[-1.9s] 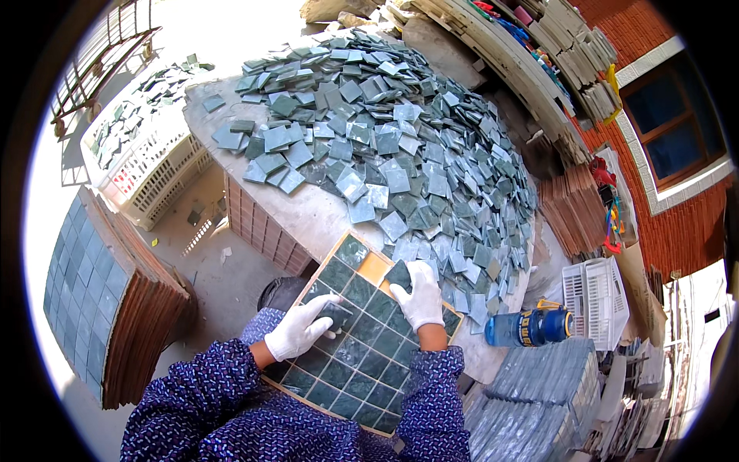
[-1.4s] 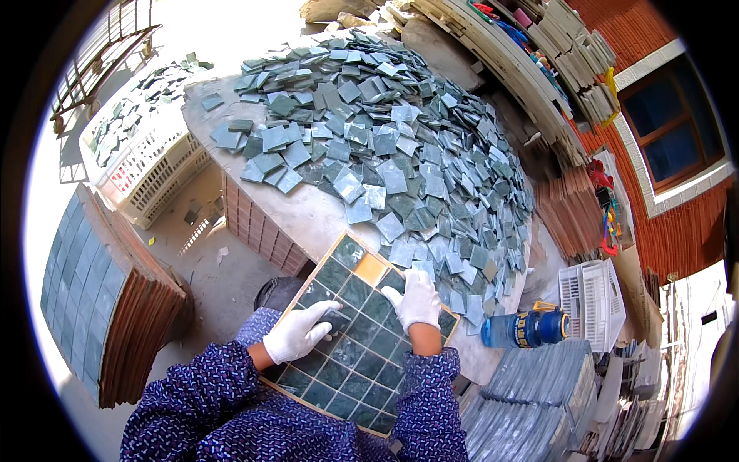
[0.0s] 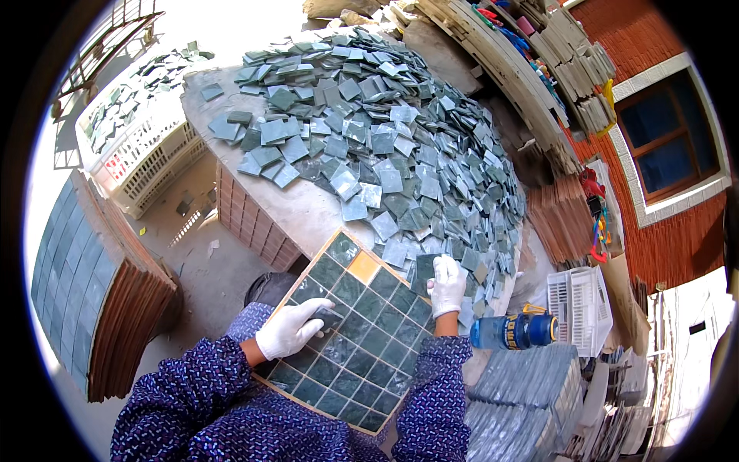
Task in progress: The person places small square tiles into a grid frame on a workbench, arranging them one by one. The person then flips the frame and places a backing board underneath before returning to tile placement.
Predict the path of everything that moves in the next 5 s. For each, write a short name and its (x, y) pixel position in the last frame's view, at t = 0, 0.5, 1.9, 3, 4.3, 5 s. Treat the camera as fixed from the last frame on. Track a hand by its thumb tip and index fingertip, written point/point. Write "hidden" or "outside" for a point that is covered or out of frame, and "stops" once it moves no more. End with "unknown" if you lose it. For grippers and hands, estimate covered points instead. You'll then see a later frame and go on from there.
green square tile: (426, 274) (369, 262) stops
green square tile: hidden hidden hidden (421, 341) (352, 352) (358, 361)
left hand: (318, 322)/(331, 304) (320, 322)/(332, 306) (193, 166)/(211, 159) (291, 308)/(283, 262) (358, 354)/(364, 342) (360, 360)/(363, 351)
right hand: (432, 261)/(432, 255) (373, 265)/(379, 251) (393, 310)/(397, 302) (367, 314)/(399, 291) (407, 317)/(414, 309) (441, 315)/(461, 292)

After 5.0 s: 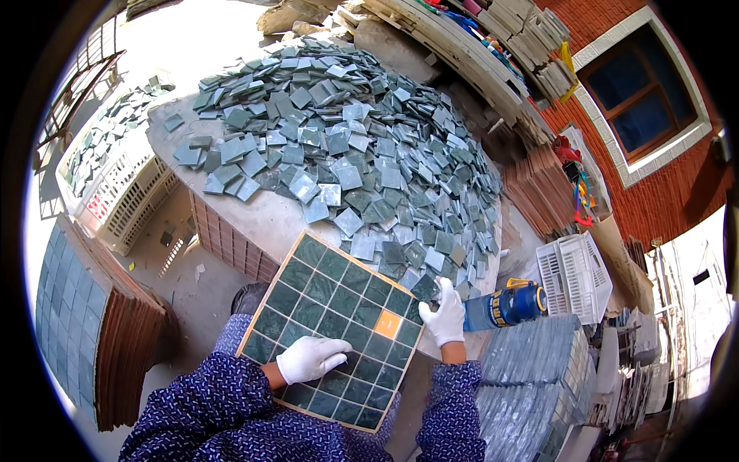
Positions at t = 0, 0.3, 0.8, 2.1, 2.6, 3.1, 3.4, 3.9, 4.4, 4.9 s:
yellow grid frame: (336, 330) (336, 330) (334, 332) (334, 331) (335, 335) (332, 333) (337, 333) (331, 329) (356, 334) (340, 336)
brown backing board: (229, 241) (229, 241) (229, 241) (229, 241) (229, 241) (229, 241) (229, 241) (229, 241) (226, 230) (204, 259)
green square tile: (426, 290) (393, 322) (410, 333) (410, 333) (410, 333) (410, 333) (410, 333) (410, 333) hidden hidden
left hand: (345, 358)/(348, 349) (344, 357)/(348, 348) (339, 355)/(343, 347) (117, 192)/(130, 184) (319, 401)/(331, 367) (227, 347)/(210, 308) (267, 371)/(259, 328) (234, 294)/(221, 278) (261, 224)/(237, 241) (250, 247)/(250, 255)
right hand: (423, 303)/(440, 277) (393, 337)/(399, 313) (395, 318)/(419, 298) (378, 359)/(411, 339) (305, 409)/(320, 377) (389, 415)/(410, 403) (393, 407)/(413, 393) (312, 395)/(327, 366) (401, 395)/(418, 384) (400, 395)/(416, 385)

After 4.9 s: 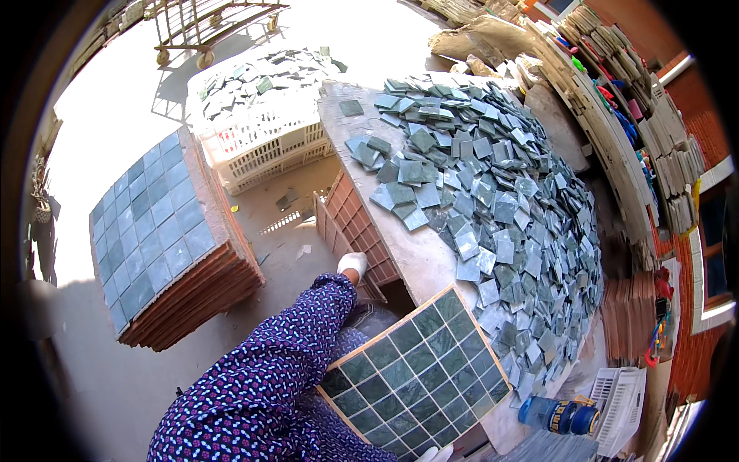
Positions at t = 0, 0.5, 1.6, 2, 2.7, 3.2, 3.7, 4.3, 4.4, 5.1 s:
yellow grid frame: (418, 379) (420, 368) (475, 336) (475, 336) (475, 336) hidden hidden hidden (541, 347) (427, 387)
brown backing board: (344, 246) (326, 230) (426, 411) (509, 423) (430, 422) (447, 400) (438, 392) (493, 403) (519, 411) hidden
left hand: (389, 260)/(383, 266) (343, 239)/(341, 243) (365, 328)/(355, 327) (372, 316)/(381, 318) (356, 325)/(342, 323) (394, 321)/(381, 310) (413, 319)/(417, 312) (444, 336)/(452, 319) (442, 343)/(455, 320) (397, 324)/(420, 321)
right hand: (434, 454)/(451, 453) (431, 444)/(449, 444) (425, 454)/(422, 452) outside/(467, 459) (448, 428)/(443, 430) (472, 414)/(467, 424) (458, 424)/(457, 419) (480, 437)/(490, 429) (492, 444)/(503, 436) (465, 430)/(471, 427)

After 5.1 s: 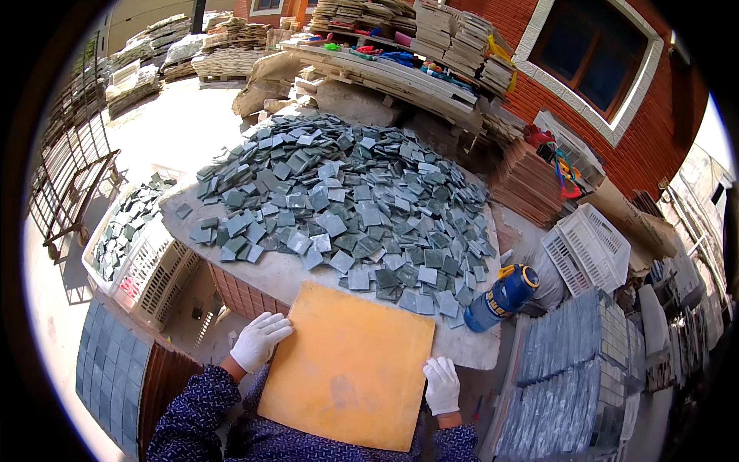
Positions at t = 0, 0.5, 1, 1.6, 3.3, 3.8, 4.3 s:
yellow grid frame: (349, 366) (349, 372) (350, 375) (356, 353) (412, 240) stops
left hand: (280, 340)/(291, 325) (330, 310)/(327, 284) (308, 316)/(308, 292) (284, 296)/(281, 254) (342, 357)/(336, 317) (303, 415)/(297, 379) (301, 402)/(273, 360)
right hand: (425, 372)/(426, 365) (397, 331)/(411, 314) (388, 335)/(401, 321) (430, 331)/(450, 304) (380, 378)/(394, 340) (381, 448)/(393, 417) (346, 367)/(350, 348)

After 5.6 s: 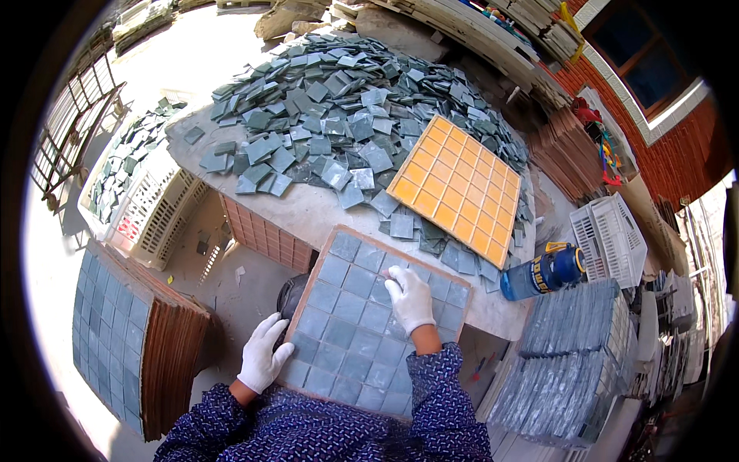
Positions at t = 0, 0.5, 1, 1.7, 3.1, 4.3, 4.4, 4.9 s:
blue-grey square tile: (334, 271) (334, 272) (329, 292) (345, 314) (358, 322) (347, 329) stops
blue-grey square tile: (402, 225) (402, 225) (398, 227) (354, 309) (371, 306) (333, 272) stops
left hand: (292, 347)/(283, 320) (327, 274)/(329, 256) (326, 296)/(331, 281) (345, 321)/(346, 299) (347, 322)/(353, 299) (341, 333)/(339, 322) stops
right hand: (389, 281)/(388, 273) (389, 287)/(388, 278) (400, 236)/(404, 220) (352, 321)/(358, 305) (389, 295)/(384, 293) (342, 277)/(340, 261) (343, 276)/(339, 261) (349, 269)/(348, 263)

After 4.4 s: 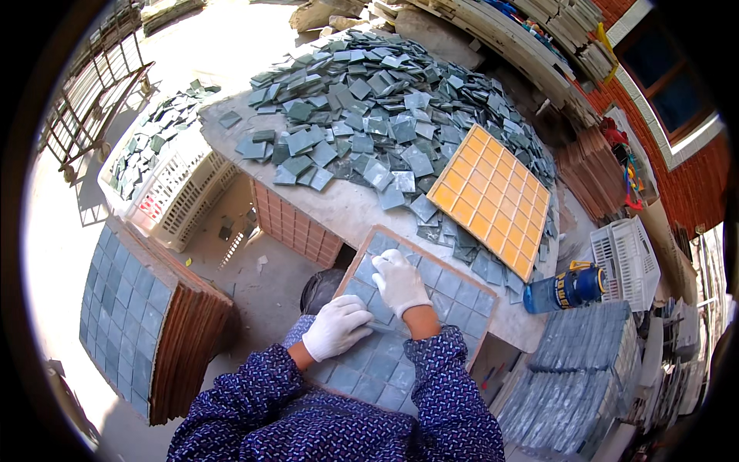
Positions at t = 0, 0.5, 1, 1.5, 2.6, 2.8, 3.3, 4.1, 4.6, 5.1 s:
brown backing board: (400, 325) (400, 325) (396, 329) (416, 334) (396, 344) (341, 349) (92, 369) (88, 407) (161, 412) (161, 412)
left hand: (368, 331)/(370, 321) (370, 329)/(370, 319) (171, 168)/(188, 161) (353, 340)/(353, 297) (342, 334)/(350, 328) (275, 364)/(292, 346) (116, 382)/(120, 362) (171, 348)/(137, 314) (164, 322)/(146, 293) (258, 299)/(250, 267)
right hand: (376, 275)/(373, 260) (383, 269)/(382, 263) (470, 331)/(467, 326) (471, 378)/(475, 371) (470, 377)/(472, 372) (473, 359)/(473, 340) (415, 327)/(412, 316) (398, 348)/(402, 337) (473, 263)/(463, 252) (486, 241)/(492, 230)

